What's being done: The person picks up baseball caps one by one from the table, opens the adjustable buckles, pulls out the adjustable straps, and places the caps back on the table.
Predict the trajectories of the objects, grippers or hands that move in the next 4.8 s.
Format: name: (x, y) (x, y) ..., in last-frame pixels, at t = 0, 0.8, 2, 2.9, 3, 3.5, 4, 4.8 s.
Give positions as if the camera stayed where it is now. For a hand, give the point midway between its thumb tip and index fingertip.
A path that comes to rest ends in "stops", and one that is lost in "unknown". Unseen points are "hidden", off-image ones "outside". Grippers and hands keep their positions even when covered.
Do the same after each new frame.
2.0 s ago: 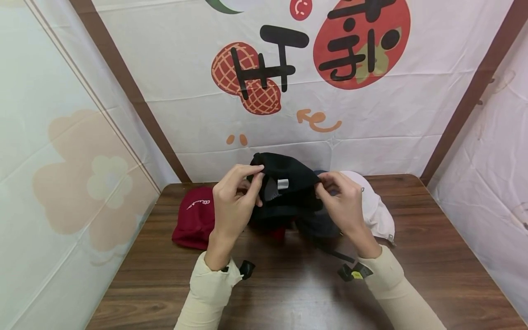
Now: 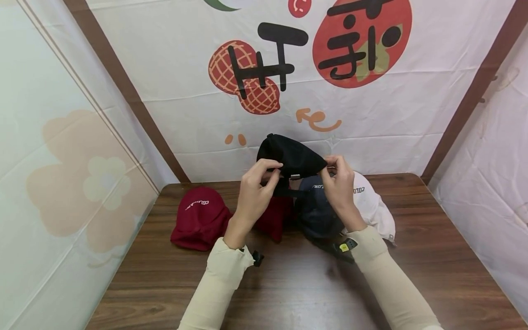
black baseball cap: (290, 161) (296, 181) (297, 193) stops
left hand: (270, 168) (277, 187) (284, 215) (274, 216) (273, 215) (269, 214) (259, 214) (241, 211)
right hand: (312, 163) (313, 179) (305, 190) (305, 193) (305, 193) (298, 196) (284, 206) (264, 218)

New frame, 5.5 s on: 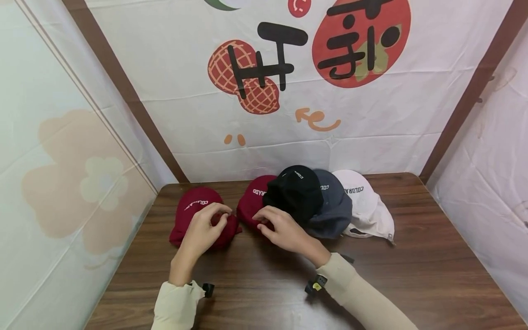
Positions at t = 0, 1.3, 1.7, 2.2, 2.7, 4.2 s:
dark red baseball cap: (201, 214) (201, 214) (201, 214) (201, 214) (201, 214) (208, 223)
left hand: (218, 214) (188, 225) stops
right hand: (245, 223) (224, 228) (219, 226) (211, 223) (206, 225) (213, 222)

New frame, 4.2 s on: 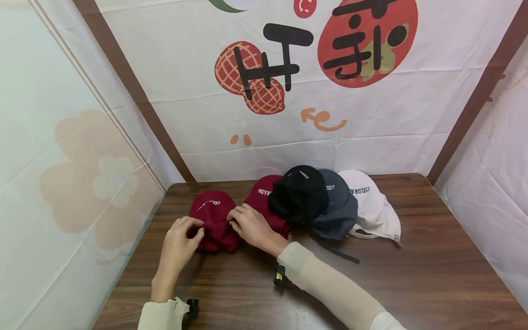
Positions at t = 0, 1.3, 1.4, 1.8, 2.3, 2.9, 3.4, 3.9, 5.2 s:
dark red baseball cap: (214, 221) (220, 227) (221, 227) (224, 227) (230, 228) (235, 228) (239, 229) (243, 230) (289, 235)
left hand: (192, 226) (194, 208) (194, 208) (196, 205) (200, 203) (204, 202) (208, 201) (213, 202) (259, 202)
right hand: (219, 221) (223, 208) (224, 207) (228, 205) (237, 204) (250, 211) (252, 232) (258, 228) (292, 199)

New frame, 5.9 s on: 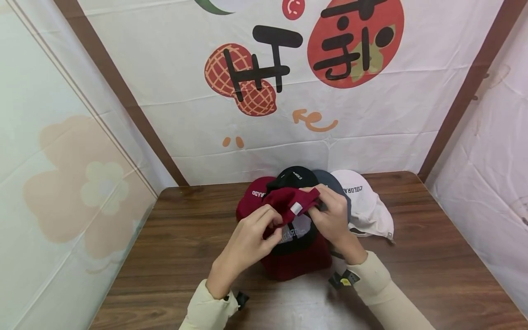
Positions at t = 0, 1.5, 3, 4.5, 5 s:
dark red baseball cap: (295, 234) (295, 232) (299, 243) stops
left hand: (270, 226) (271, 201) (291, 209) unknown
right hand: (292, 193) (300, 197) (292, 212) (296, 204) (299, 204)

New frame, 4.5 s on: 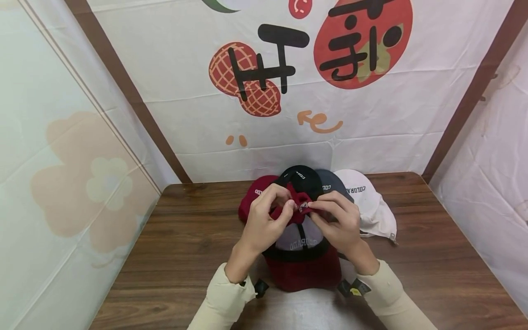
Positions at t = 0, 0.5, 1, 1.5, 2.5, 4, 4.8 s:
dark red baseball cap: (301, 242) (302, 246) (303, 248) (302, 249) (302, 251) (303, 252) (307, 251)
right hand: (300, 206) (303, 206) (301, 211) (301, 210) (305, 210) (313, 207) (323, 203)

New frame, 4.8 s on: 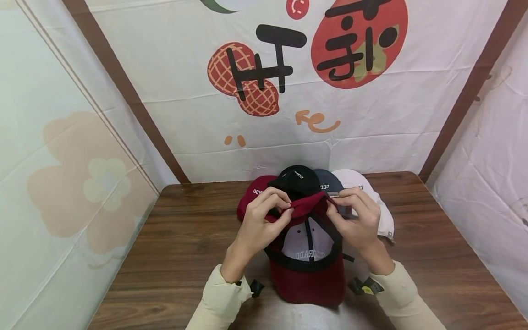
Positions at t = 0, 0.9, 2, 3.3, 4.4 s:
dark red baseball cap: (306, 247) (308, 249) (310, 251) (295, 245) (287, 238)
left hand: (281, 211) (282, 214) (297, 219) (267, 198) (257, 195)
right hand: (321, 200) (322, 198) (318, 200) (302, 210) (304, 228)

